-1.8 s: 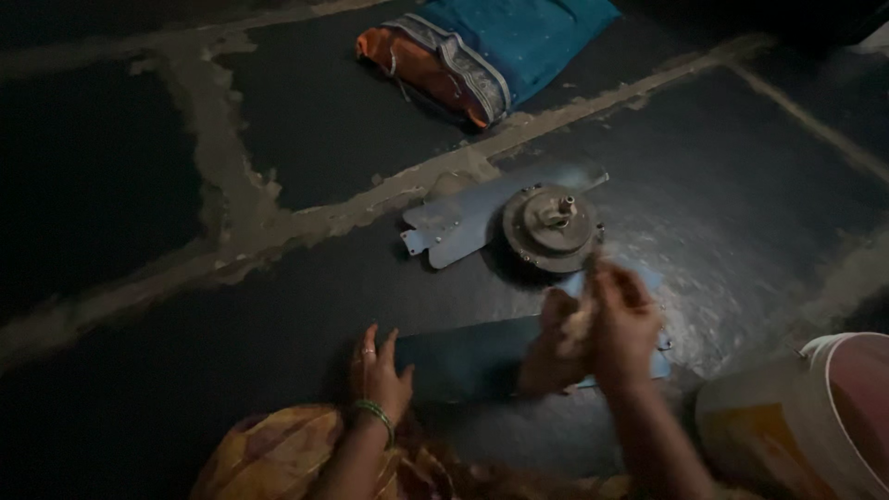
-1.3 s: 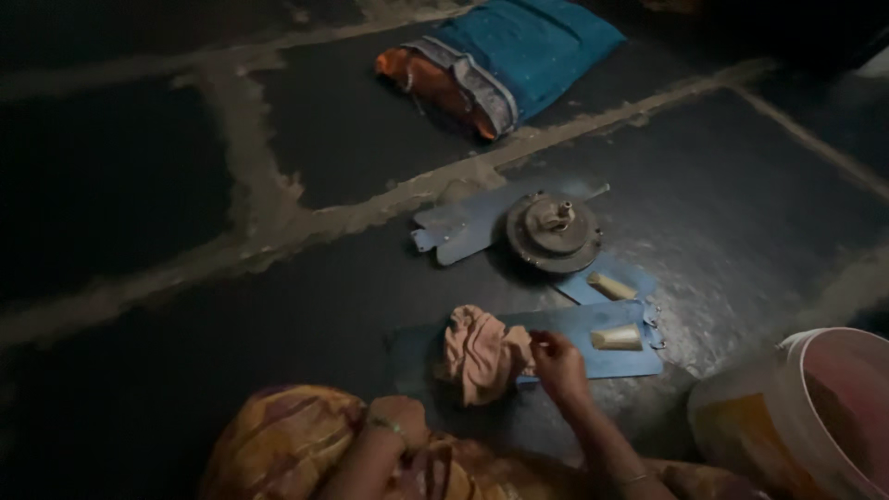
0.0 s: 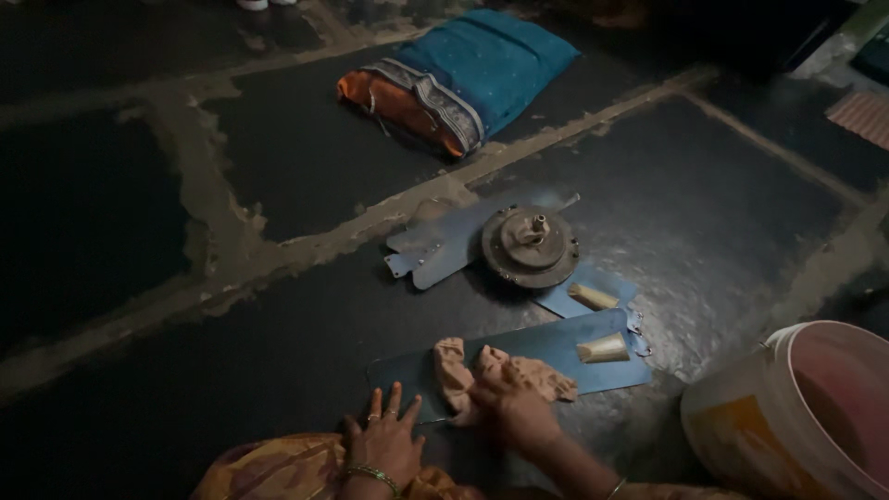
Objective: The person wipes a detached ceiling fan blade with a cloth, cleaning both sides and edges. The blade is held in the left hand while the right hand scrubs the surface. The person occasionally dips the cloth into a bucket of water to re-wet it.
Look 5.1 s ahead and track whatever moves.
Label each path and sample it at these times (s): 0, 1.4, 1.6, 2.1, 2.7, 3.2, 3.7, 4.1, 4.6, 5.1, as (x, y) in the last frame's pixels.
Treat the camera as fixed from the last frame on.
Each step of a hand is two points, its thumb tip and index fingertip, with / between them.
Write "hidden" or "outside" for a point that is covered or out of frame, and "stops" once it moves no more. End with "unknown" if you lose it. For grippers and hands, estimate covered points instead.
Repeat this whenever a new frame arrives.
peach cleaning cloth: (493, 378) (475, 373) (519, 375) (490, 389) (502, 389) (468, 404) (531, 379) (502, 378) (476, 380) (528, 370)
blue fan blade with gold trim: (508, 367) (510, 365) (509, 368) (512, 372) (511, 373) (443, 380) (425, 390) stops
left hand: (423, 440)/(417, 400) (418, 462)/(408, 406) (432, 463)/(417, 394) (429, 467)/(415, 397) (429, 472)/(411, 401) (371, 416)/(330, 395) (438, 452)/(434, 395) (437, 458)/(436, 392) (433, 465)/(436, 404) (442, 459)/(442, 393)
right hand: (481, 418)/(471, 390) (505, 373)/(493, 347) (555, 339)/(559, 324) (484, 388)/(474, 354) (497, 407)/(484, 365) (466, 399)/(454, 375) (537, 374)/(539, 358) (495, 401)/(480, 371) (457, 408)/(445, 379) (486, 385)/(504, 360)

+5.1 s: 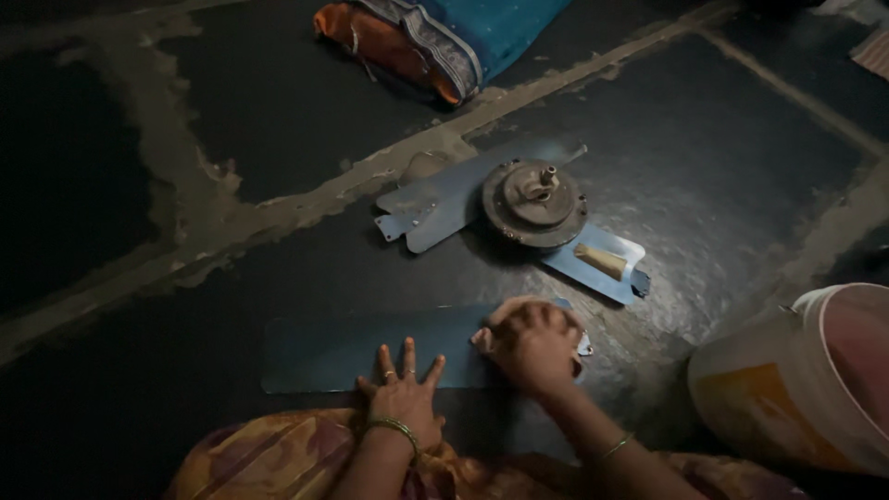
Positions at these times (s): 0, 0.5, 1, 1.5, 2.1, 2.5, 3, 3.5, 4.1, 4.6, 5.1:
peach cleaning cloth: (528, 333) (523, 352) (486, 379) (549, 365) (524, 354) (476, 367) (460, 356) stops
blue fan blade with gold trim: (422, 349) (429, 347) (440, 340) (512, 333) (522, 334) (524, 333) (530, 335) (534, 333) (539, 333) stops
left hand: (441, 424)/(440, 358) (443, 422)/(442, 355) (447, 412)/(436, 360) (407, 406)/(392, 345) (401, 425)/(408, 350) (392, 424)/(410, 348) (410, 430)/(411, 359) (421, 422)/(409, 384) (429, 436)/(408, 403) (431, 439)/(408, 407) (428, 445)/(407, 413)
right hand: (485, 349)/(503, 323) (523, 345)/(550, 317) (478, 374)/(496, 342) (527, 358)/(551, 335) (530, 328)/(529, 303) (494, 354)/(479, 315) (430, 385)/(424, 332) (432, 389)/(416, 362) (435, 359)/(412, 326) (430, 365)/(407, 338) (422, 368)/(412, 342)

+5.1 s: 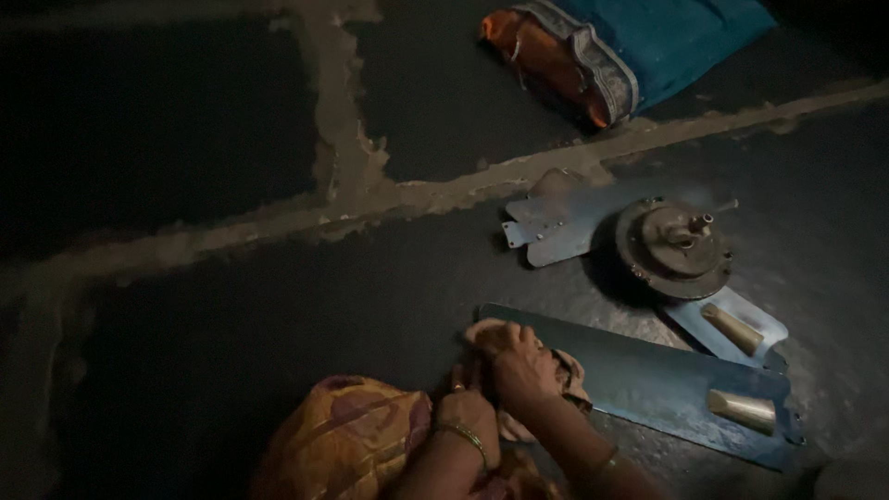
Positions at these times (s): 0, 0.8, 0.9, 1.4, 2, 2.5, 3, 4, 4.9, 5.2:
peach cleaning cloth: (533, 375) (534, 370) (532, 369) (567, 401) (538, 377) (529, 375) (533, 376) (529, 398) (558, 434) (565, 431)
left hand: (484, 453)/(469, 414) (491, 449)/(475, 418) (490, 450)/(473, 419) (496, 458)/(488, 380) (490, 452)/(475, 424) (489, 455)/(477, 420) (490, 446)/(479, 412) (475, 368)/(487, 308) (482, 372)/(492, 302) (489, 375)/(493, 304)
right hand: (496, 376)/(492, 348) (497, 374)/(493, 326) (489, 369)/(480, 318) (615, 353)/(619, 330) (486, 366)/(496, 308) (493, 374)/(486, 320) (492, 374)/(492, 322) (506, 364)/(485, 326) (560, 427)/(545, 396) (556, 396)/(542, 375)

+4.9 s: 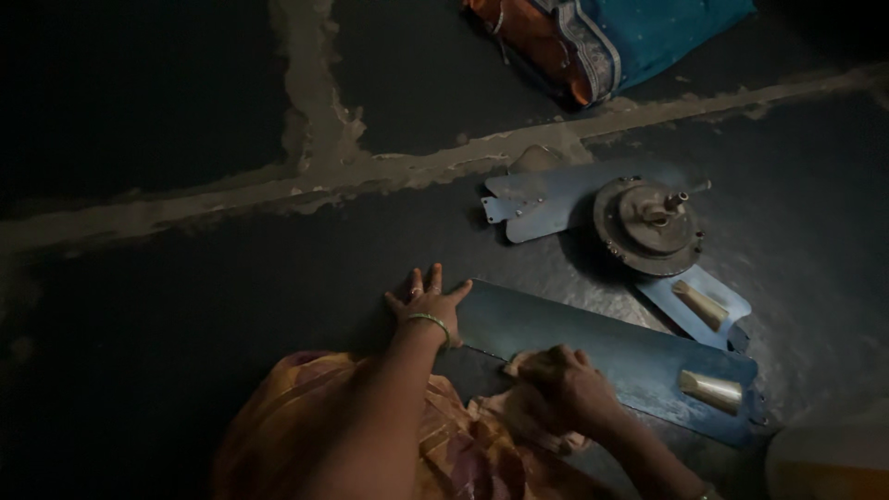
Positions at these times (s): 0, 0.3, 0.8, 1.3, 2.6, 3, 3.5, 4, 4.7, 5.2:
peach cleaning cloth: (531, 408) (538, 406) (517, 382) (519, 379) (509, 384) (537, 411) (568, 400) (641, 433) (599, 409) (557, 385)
left hand: (458, 349)/(469, 281) (466, 352)/(470, 283) (463, 346)/(468, 287) (451, 339)/(469, 285) (451, 325)/(468, 284) (462, 345)/(467, 280) (463, 331)/(475, 295) (474, 369)/(488, 329) (484, 372)/(495, 333) (483, 378)/(494, 335)
right hand: (534, 402)/(520, 372) (530, 372)/(517, 352) (488, 399)/(470, 343) (492, 368)/(469, 323) (499, 370)/(479, 325) (547, 394)/(526, 368) (558, 384)/(556, 340) (627, 414)/(635, 369) (625, 377)/(640, 324) (555, 373)/(544, 313)

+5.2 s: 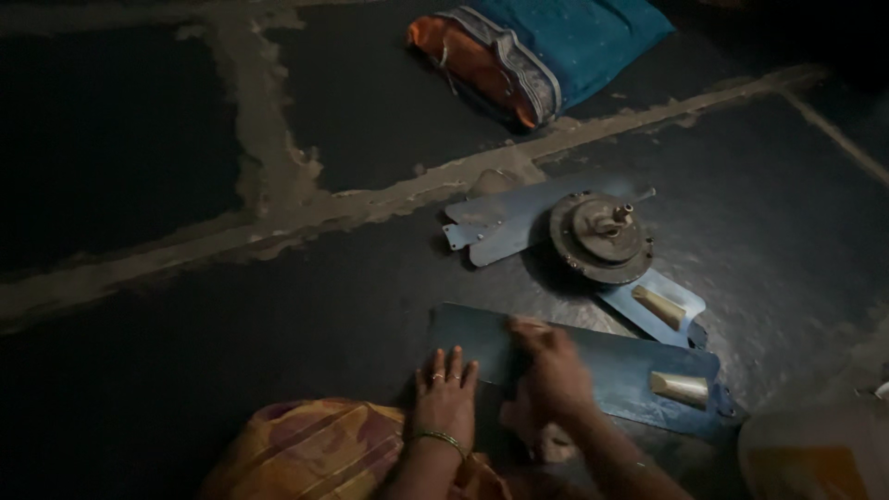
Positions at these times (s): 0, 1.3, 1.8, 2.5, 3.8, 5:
peach cleaning cloth: (539, 400) (521, 386) (514, 388) (518, 376) (586, 398) (581, 358)
left hand: (465, 402)/(472, 358) (478, 437)/(461, 414) (515, 417)/(485, 364) (509, 420)/(476, 360) (465, 411)/(456, 359) (467, 411)/(459, 376)
right hand: (535, 388)/(518, 329) (470, 365)/(460, 337) (463, 362)/(446, 335) (457, 340)/(451, 319) (543, 422)/(533, 381) (502, 367)/(510, 337)

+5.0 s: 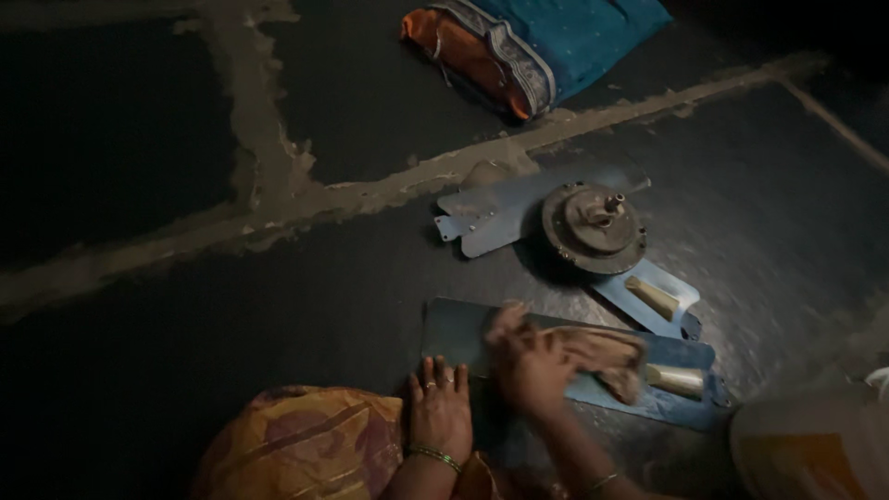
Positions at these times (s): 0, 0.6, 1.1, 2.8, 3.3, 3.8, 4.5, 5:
peach cleaning cloth: (576, 350) (635, 360) (591, 353) (528, 350) (532, 354) stops
left hand: (462, 403)/(455, 368) (470, 410)/(463, 363) (462, 403)/(455, 358) (441, 401)/(439, 371) (454, 409)/(441, 395) (455, 416)/(446, 413) (455, 422)/(443, 404) (457, 424)/(448, 416)
right hand: (498, 359)/(506, 329) (590, 355)/(600, 331) (542, 358)/(542, 326) (483, 375)/(464, 347) (452, 362)/(441, 344) (444, 345)/(440, 339) (447, 330)/(439, 317) (448, 358)/(442, 342)

